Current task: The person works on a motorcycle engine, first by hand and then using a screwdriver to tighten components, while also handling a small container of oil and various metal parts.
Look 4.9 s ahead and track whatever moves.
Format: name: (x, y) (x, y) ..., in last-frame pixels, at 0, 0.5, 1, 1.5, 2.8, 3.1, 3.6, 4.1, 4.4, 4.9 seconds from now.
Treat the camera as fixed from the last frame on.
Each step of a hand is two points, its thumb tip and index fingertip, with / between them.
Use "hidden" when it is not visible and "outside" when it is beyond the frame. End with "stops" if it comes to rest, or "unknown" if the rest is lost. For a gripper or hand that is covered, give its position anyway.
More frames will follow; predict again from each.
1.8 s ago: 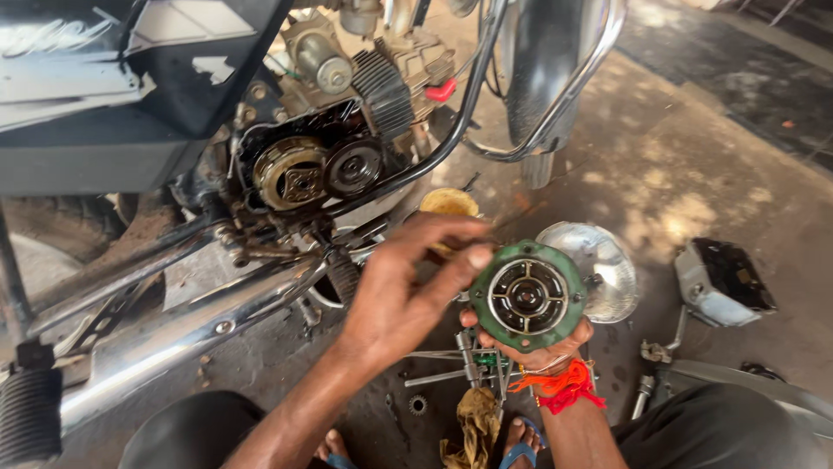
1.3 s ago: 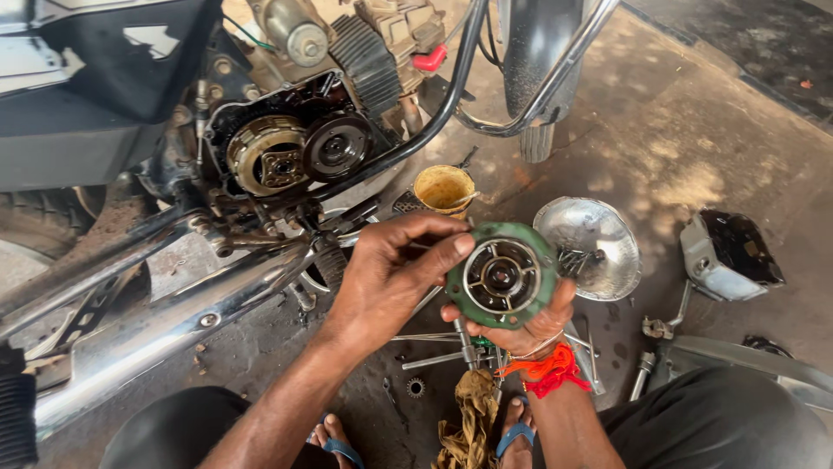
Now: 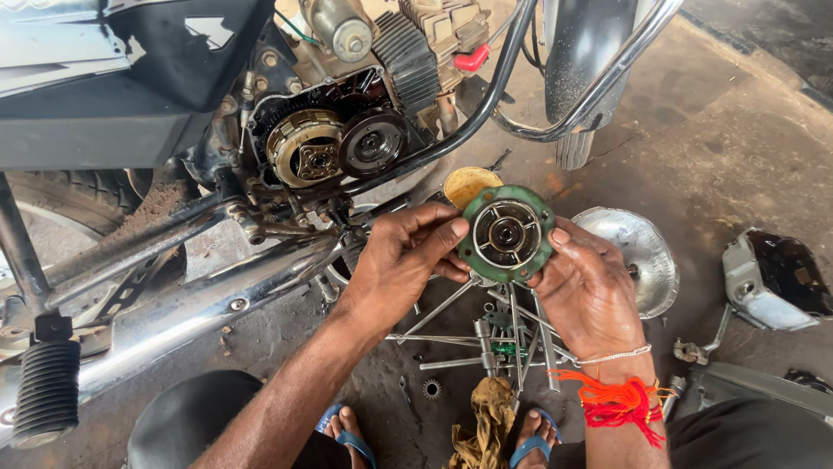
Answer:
round metal cover with green gasket: (506, 234) (502, 221) (497, 237) (463, 199) (389, 154) (389, 155) stops
left hand: (463, 224)/(475, 231) (458, 219)/(472, 217) (458, 219)/(467, 219) (417, 192)/(423, 220) (368, 160)/(360, 154) (370, 162)/(355, 160) (353, 161)/(344, 151) (354, 167)/(344, 155) (363, 167)/(342, 152) (369, 166)/(345, 144)
right hand: (561, 235)/(536, 218) (542, 246)/(519, 222) (537, 263)/(515, 238) (487, 236)/(489, 213) (369, 186)/(411, 136) (367, 185)/(411, 138) (366, 190)/(406, 140) (363, 189)/(405, 141) stops

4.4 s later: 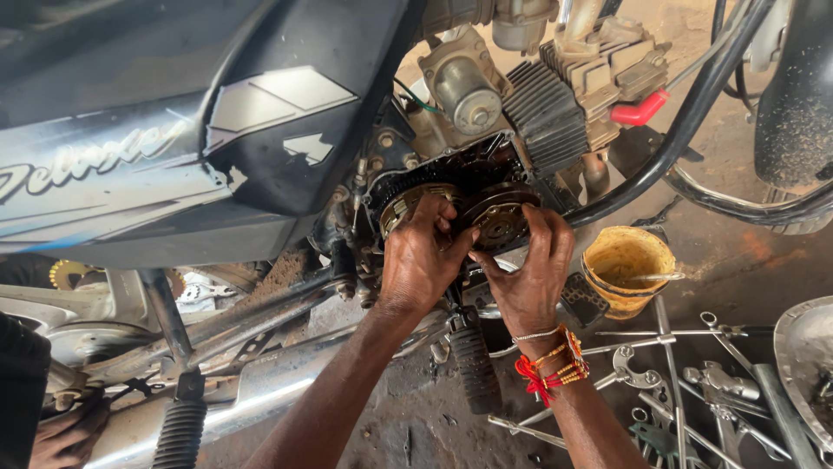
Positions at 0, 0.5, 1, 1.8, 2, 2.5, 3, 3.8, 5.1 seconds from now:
right hand: (472, 252)/(527, 204) (473, 250)/(526, 204) (522, 239)/(537, 216) (499, 243)/(507, 240) (520, 230)/(511, 224) (521, 227)/(512, 215) (591, 329)/(595, 326) outside (817, 371)/(806, 361)

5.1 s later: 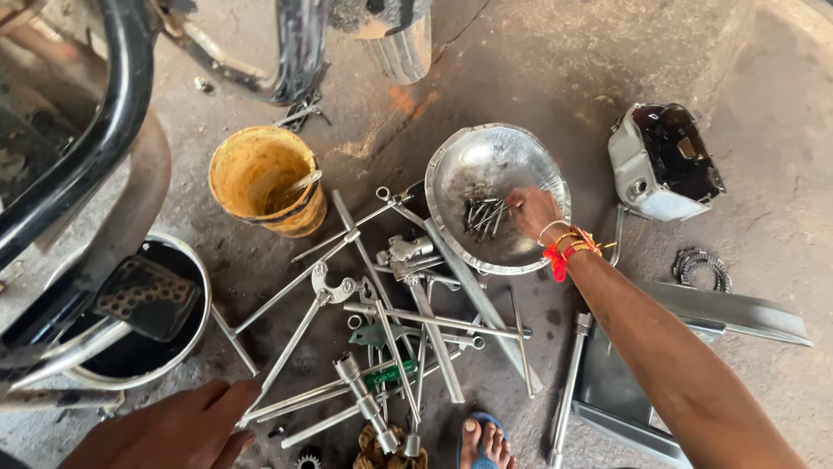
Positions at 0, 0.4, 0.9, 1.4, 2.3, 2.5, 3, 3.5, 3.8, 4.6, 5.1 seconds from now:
small metal screws: hidden hidden hidden hidden hidden hidden (501, 196) (486, 201) (482, 197) (324, 330) hidden
left hand: (240, 444)/(250, 402) (235, 445)/(242, 403) (219, 449)/(239, 407) (211, 454)/(232, 413) (210, 447)/(233, 408) (208, 452)/(230, 412) (210, 454)/(229, 413) (218, 455)/(237, 410) (317, 366)/(321, 357) (311, 324)/(327, 317) (329, 341)/(352, 337)
right hand: (513, 212)/(505, 207) (494, 218)/(490, 216) (496, 221)/(496, 217) (485, 214)/(486, 207) (480, 206)/(476, 196) (487, 204)/(480, 199) (511, 187)/(505, 184) (496, 201)/(490, 196) (489, 184)/(486, 185) (412, 214)/(392, 196) (402, 212)/(391, 205)

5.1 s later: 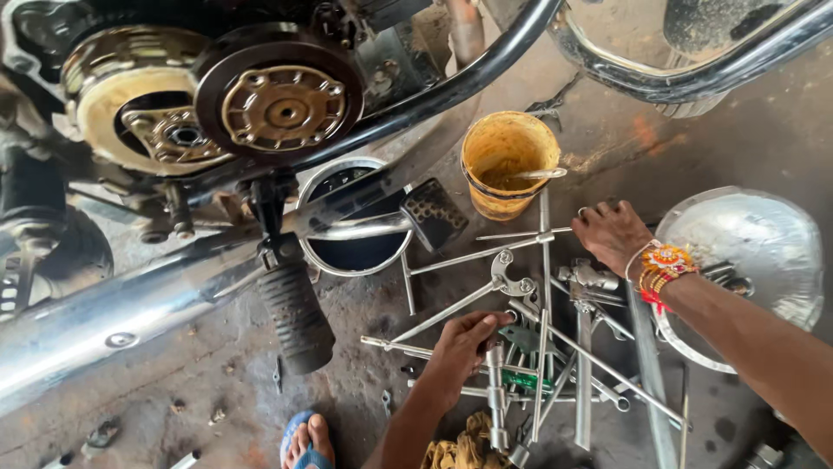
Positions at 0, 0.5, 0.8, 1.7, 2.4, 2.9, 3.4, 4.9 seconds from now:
long screwdriver: (562, 231) (643, 266) outside outside outside outside outside outside
left hand: (494, 317)/(511, 325) (514, 335)/(527, 343) (533, 353)/(534, 332) (295, 177)/(340, 167) (296, 163)/(343, 159) (299, 168)/(348, 158) (297, 120)/(352, 129) (391, 385)/(425, 368)
right hand: (593, 239)/(585, 228) (656, 267)/(651, 262) outside/(737, 425) outside outside outside/(570, 464) outside/(497, 447) outside

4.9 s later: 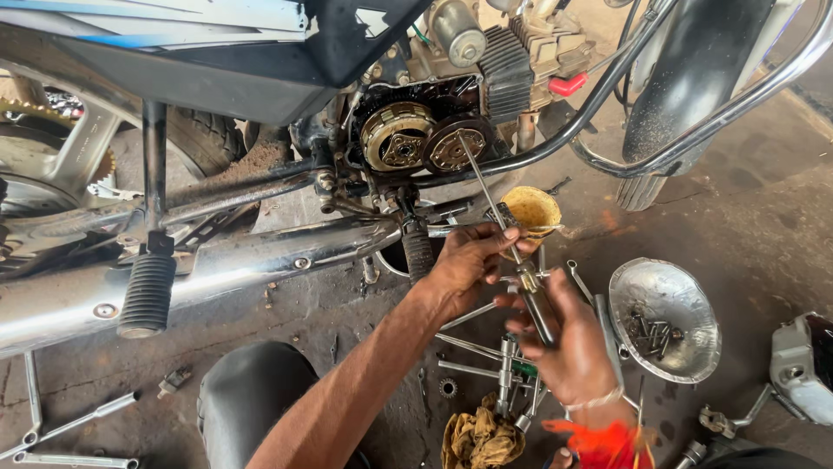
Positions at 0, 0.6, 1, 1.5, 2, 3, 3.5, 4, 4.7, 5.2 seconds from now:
long screwdriver: (512, 248) (511, 253) (518, 255) (514, 258) (516, 258) (561, 308) (561, 324) (549, 325) (525, 315) (507, 287)
small metal screws: hidden hidden hidden hidden hidden hidden (479, 205) (474, 205) (467, 191) (464, 179)
left hand: (513, 233)/(518, 238) (517, 234)/(513, 242) (522, 234)/(512, 242) (513, 231)/(509, 236) (510, 219)/(506, 231) (476, 222)/(497, 235) (470, 195)/(469, 205) (469, 190)/(470, 206) (466, 185)/(468, 201) (456, 180)/(475, 183)
right hand: (550, 280)/(520, 287) (535, 302)/(542, 295) (519, 326)/(551, 299) (531, 301)/(530, 309) (551, 284)/(508, 287) (586, 354)/(562, 350) (588, 365)/(576, 364) (578, 369)/(569, 365) (532, 360)/(531, 345) (517, 332)/(513, 343)

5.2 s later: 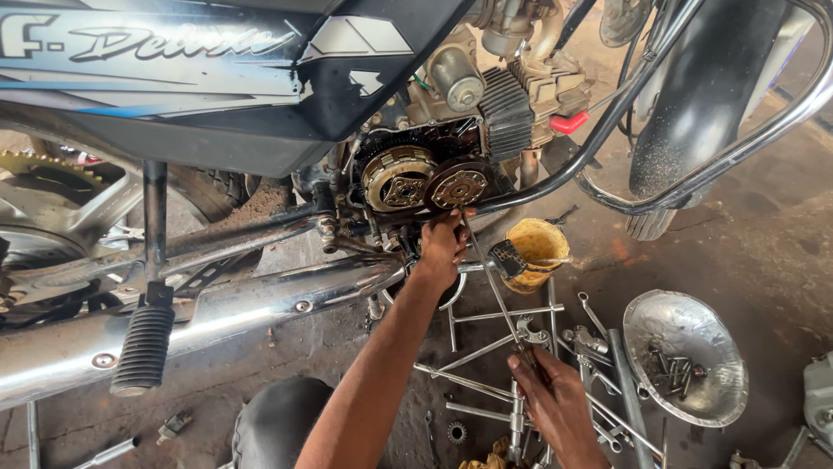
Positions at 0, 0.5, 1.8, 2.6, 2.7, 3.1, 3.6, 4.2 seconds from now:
long screwdriver: (508, 319) (517, 310) (539, 329) (549, 353) (543, 356) (526, 368) (528, 368) (520, 333)
small metal screws: (462, 211) hidden hidden hidden hidden (457, 245) (462, 248) (469, 222)
left hand: (454, 212)/(473, 215) (494, 271)/(512, 284) (414, 206)/(433, 208) (460, 244)/(475, 246) (453, 241)/(472, 243) (445, 234)/(458, 242) (455, 237)/(466, 242) (462, 217)/(475, 227)
right hand: (518, 367)/(516, 377) (539, 331)/(509, 340) (532, 360)/(538, 331) (565, 403)/(571, 377) (565, 414)/(570, 381) (551, 430)/(553, 393) (545, 414)/(543, 394) (528, 376)/(536, 348)

